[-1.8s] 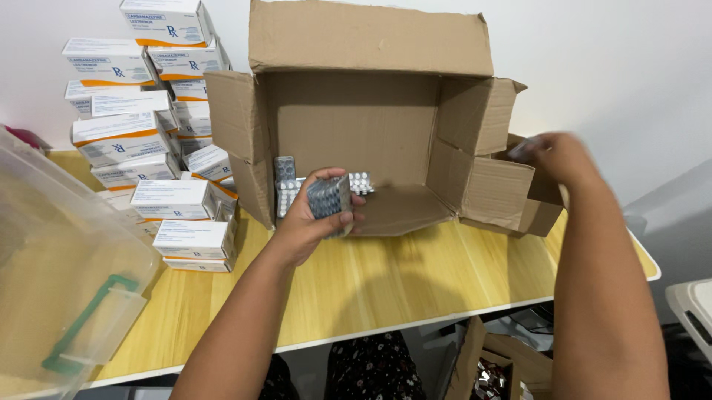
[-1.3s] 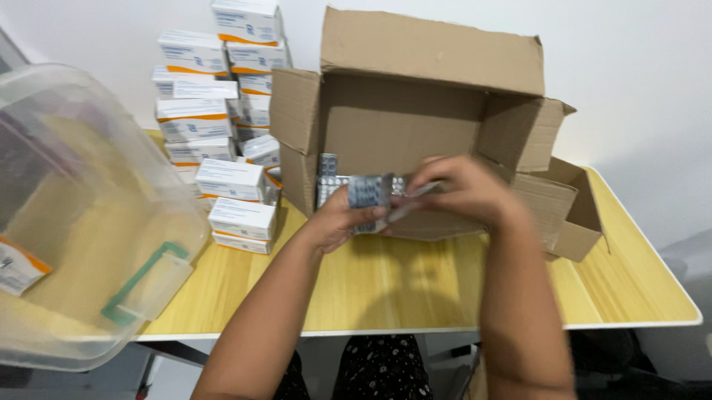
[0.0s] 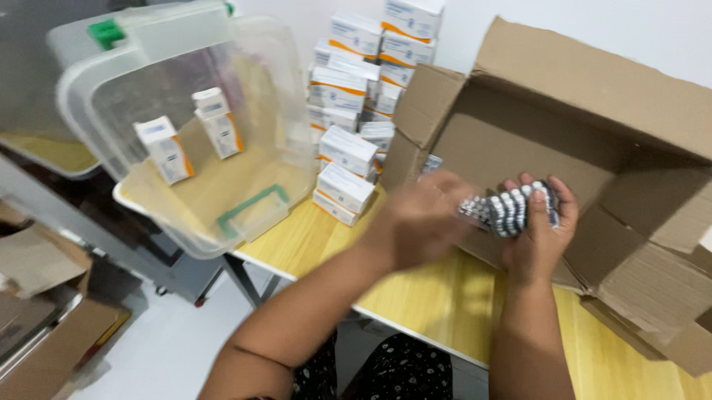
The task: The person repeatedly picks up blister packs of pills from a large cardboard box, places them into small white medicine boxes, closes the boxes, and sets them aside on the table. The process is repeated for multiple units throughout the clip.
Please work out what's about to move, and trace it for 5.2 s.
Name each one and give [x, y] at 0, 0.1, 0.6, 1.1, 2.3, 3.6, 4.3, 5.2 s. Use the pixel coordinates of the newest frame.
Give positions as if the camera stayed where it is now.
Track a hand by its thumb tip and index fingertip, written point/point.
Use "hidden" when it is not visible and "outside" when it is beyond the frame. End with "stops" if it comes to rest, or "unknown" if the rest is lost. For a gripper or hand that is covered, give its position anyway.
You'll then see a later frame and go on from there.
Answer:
stack of silver blister packs: [517, 209] [515, 209] [502, 211] [525, 213] [470, 281] [451, 242] [453, 246] [465, 246]
white and orange medicine box: [219, 124] [219, 124] [229, 105] [431, 255] [441, 258] [430, 263] stops
left hand: [462, 223]/[465, 194] [370, 164]/[357, 137] [245, 120]/[211, 91] [414, 265]/[422, 234] [444, 285]/[429, 263] [438, 279]/[429, 237] [432, 276]/[418, 241] [434, 280]/[419, 244]
right hand: [535, 194]/[550, 181] [531, 195]/[545, 182] [519, 196]/[526, 184] [556, 200]/[561, 187] [454, 281]/[454, 264] [460, 230]/[467, 221] [468, 235]/[477, 228] [480, 229]/[489, 225]

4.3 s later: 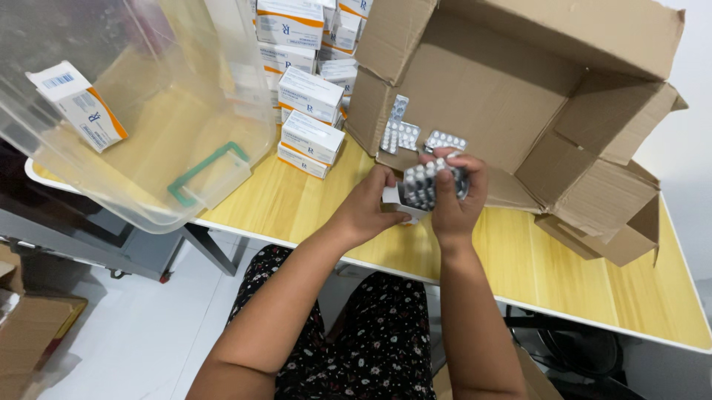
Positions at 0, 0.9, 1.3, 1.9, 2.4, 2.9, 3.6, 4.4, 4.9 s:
stack of silver blister packs: [428, 186] [440, 183] [458, 183] [437, 194] [438, 195] [431, 196] [422, 204] [422, 223] [422, 220]
white and orange medicine box: [400, 203] [405, 203] [410, 203] [405, 204] [408, 206] [409, 209] [415, 209] [415, 225] [415, 224]
folded paper leaflet: hidden hidden hidden hidden hidden hidden [456, 195] [456, 203] [454, 217]
left hand: [408, 218]/[391, 185] [410, 222]/[392, 188] [410, 221]/[393, 190] [410, 220]/[393, 191] [411, 223]/[395, 192] [410, 224]/[396, 195] [411, 225]/[408, 189] [405, 244]/[427, 215] [411, 244]/[419, 195]
right hand: [444, 172]/[452, 164] [455, 165]/[462, 159] [459, 174]/[478, 164] [443, 186]/[459, 177] [436, 186]/[442, 172] [421, 196]/[417, 174] [489, 164]/[458, 159] [462, 198]/[462, 173] [448, 216]/[455, 211]

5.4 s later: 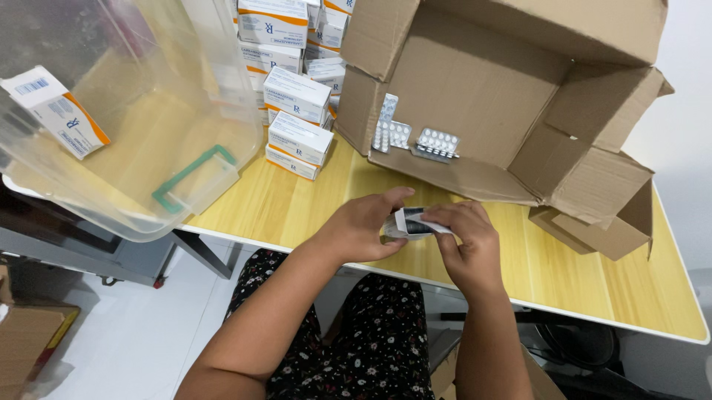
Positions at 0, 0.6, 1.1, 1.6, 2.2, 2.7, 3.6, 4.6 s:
white and orange medicine box: [408, 224] [411, 223] [408, 222] [407, 221] [413, 220] [415, 222] [412, 227] [397, 210]
folded paper leaflet: [432, 226] [447, 212] [420, 230] [417, 223] hidden hidden hidden hidden
left hand: [403, 242]/[407, 190] [402, 240]/[412, 200] [402, 239]/[407, 197] [401, 239]/[407, 194] [400, 239]/[393, 200] [407, 241]/[417, 211] [397, 238]/[407, 200] [378, 225]/[395, 197]
right hand: [440, 232]/[429, 216] [445, 215]/[443, 204] [427, 235]/[418, 222] [431, 229]/[425, 221] [441, 230]/[444, 210] [428, 215]/[429, 211] [429, 223]/[426, 214] [441, 210]/[420, 187]

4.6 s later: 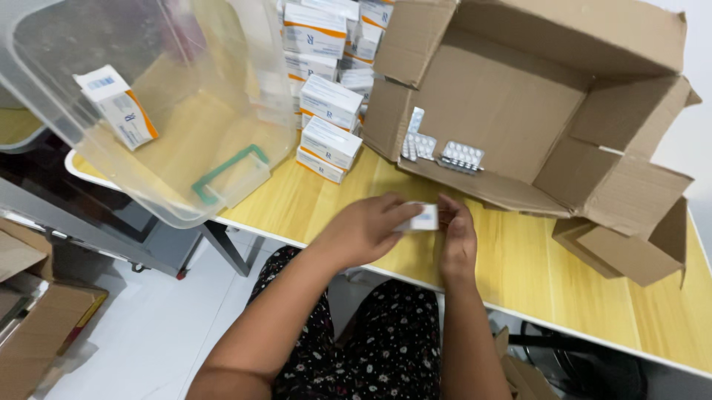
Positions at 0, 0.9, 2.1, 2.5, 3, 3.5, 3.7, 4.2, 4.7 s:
white and orange medicine box: [419, 218] [320, 171] [313, 171] stops
bunch of silver blister packs: [417, 140] [417, 140] [423, 146] [434, 151] [446, 156] [454, 124] [452, 132] [453, 146] [455, 149]
small pile of blister packs with white pills: [461, 157] [456, 159] [460, 149] [466, 157] [472, 158] [508, 139] [499, 146] stops
left hand: [399, 232]/[418, 205] [325, 203]/[341, 198] [408, 234]/[432, 218] [442, 162]/[448, 133] [435, 149]/[438, 147] [453, 117]/[451, 101] [448, 130]/[448, 120] [454, 136]/[460, 135] [461, 136]/[471, 134]
right hand: [463, 222]/[443, 199] [453, 165]/[456, 154] [439, 149]/[453, 132] [447, 169]/[463, 143] [453, 172]/[459, 163] [494, 147]/[507, 133] [483, 144]/[503, 128] [491, 142]/[498, 145] [492, 135]/[497, 128]

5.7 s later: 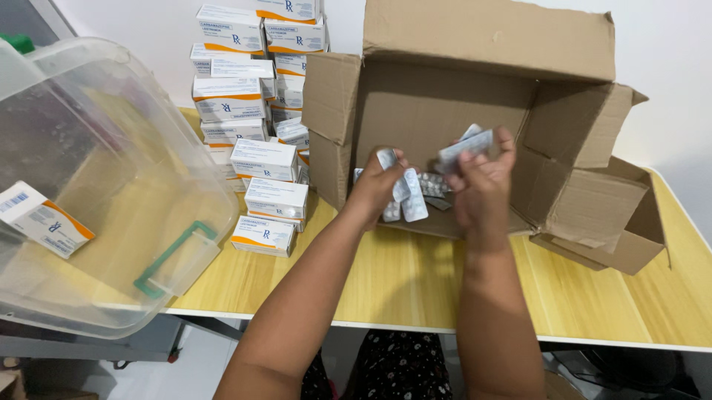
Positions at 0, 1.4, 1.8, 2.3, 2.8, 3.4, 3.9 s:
bunch of silver blister packs: [400, 189] [400, 180] [414, 176] [442, 163] [422, 165] [402, 168] [387, 165]
left hand: [402, 163]/[405, 153] [399, 163]/[396, 141] [403, 165]/[396, 141] [388, 149]/[387, 130] [412, 173]/[394, 135] [408, 165]/[394, 134] [410, 162]/[404, 142]
right hand: [468, 156]/[496, 133] [440, 166]/[439, 146] [429, 174]/[425, 161] [448, 167]/[439, 146] [425, 175]/[432, 152] [414, 175]/[408, 151] [440, 165]/[433, 168]

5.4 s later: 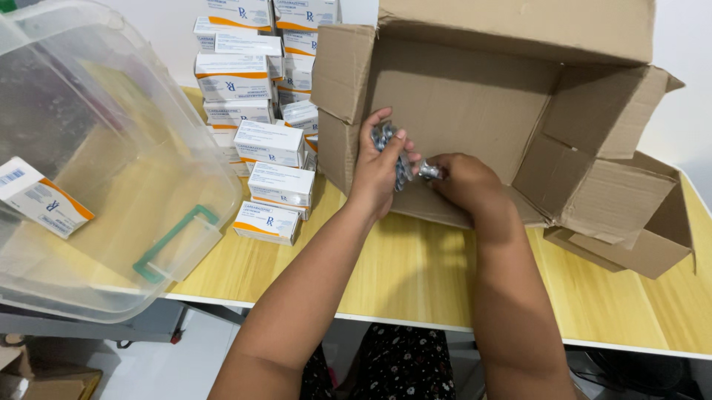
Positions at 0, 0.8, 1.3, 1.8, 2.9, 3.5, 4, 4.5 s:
bunch of silver blister packs: [392, 153] [398, 152] [391, 147] [394, 145] [410, 164] [398, 160] [401, 156] [411, 160]
small pile of blister packs with white pills: [432, 171] [429, 156] [459, 142] hidden [440, 168] [435, 164] [418, 148] [419, 161]
left hand: [403, 134]/[390, 114] [421, 145]/[405, 120] [419, 140]/[396, 110] [414, 135]/[403, 114] [434, 154]/[417, 116] [422, 159]/[394, 118] [414, 144]/[400, 120] [424, 165]/[418, 125]
right hand: [434, 187]/[429, 167] [436, 143]/[431, 142] [465, 132]/[469, 135] [415, 149]/[418, 145] [443, 184]/[441, 179] [438, 168]/[445, 157] [426, 155]/[432, 144] [393, 196]/[424, 106]

